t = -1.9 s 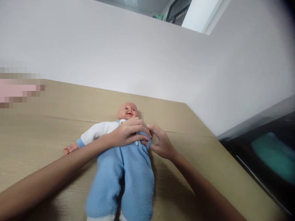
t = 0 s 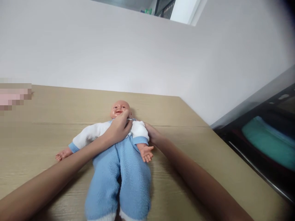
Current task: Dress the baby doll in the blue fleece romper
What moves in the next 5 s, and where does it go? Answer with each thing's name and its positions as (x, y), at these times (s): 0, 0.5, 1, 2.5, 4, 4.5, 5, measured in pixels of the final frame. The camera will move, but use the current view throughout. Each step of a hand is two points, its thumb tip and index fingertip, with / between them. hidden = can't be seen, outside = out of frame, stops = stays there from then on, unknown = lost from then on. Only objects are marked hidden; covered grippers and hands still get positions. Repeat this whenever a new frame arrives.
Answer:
baby doll in blue fleece romper: (120, 149) (121, 148) (121, 148) (123, 149) (120, 157) (120, 162) (121, 154)
left hand: (131, 120)/(129, 121) (128, 121)/(129, 121) (127, 122)/(128, 121) (103, 139)/(101, 141) outside (80, 214)/outside (141, 137)/(140, 126)
right hand: (136, 117)/(135, 124) (137, 118)/(135, 126) (161, 141)/(147, 130) (139, 138)/(142, 134) outside (159, 154)/(158, 144) (158, 137)/(161, 130)

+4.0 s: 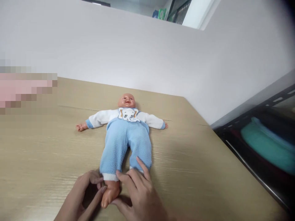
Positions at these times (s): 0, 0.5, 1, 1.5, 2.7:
baby doll in blue fleece romper: (128, 134) (128, 135) (127, 136) (125, 136) (116, 127)
left hand: (103, 187)/(103, 189) (101, 161)/(96, 168) (144, 124)/(144, 115) (142, 116)/(143, 110) (109, 92)/(114, 95)
right hand: (108, 201)/(114, 176) (158, 138)/(158, 131) (159, 127)/(162, 122) (149, 130)/(150, 121) (129, 113)/(125, 115)

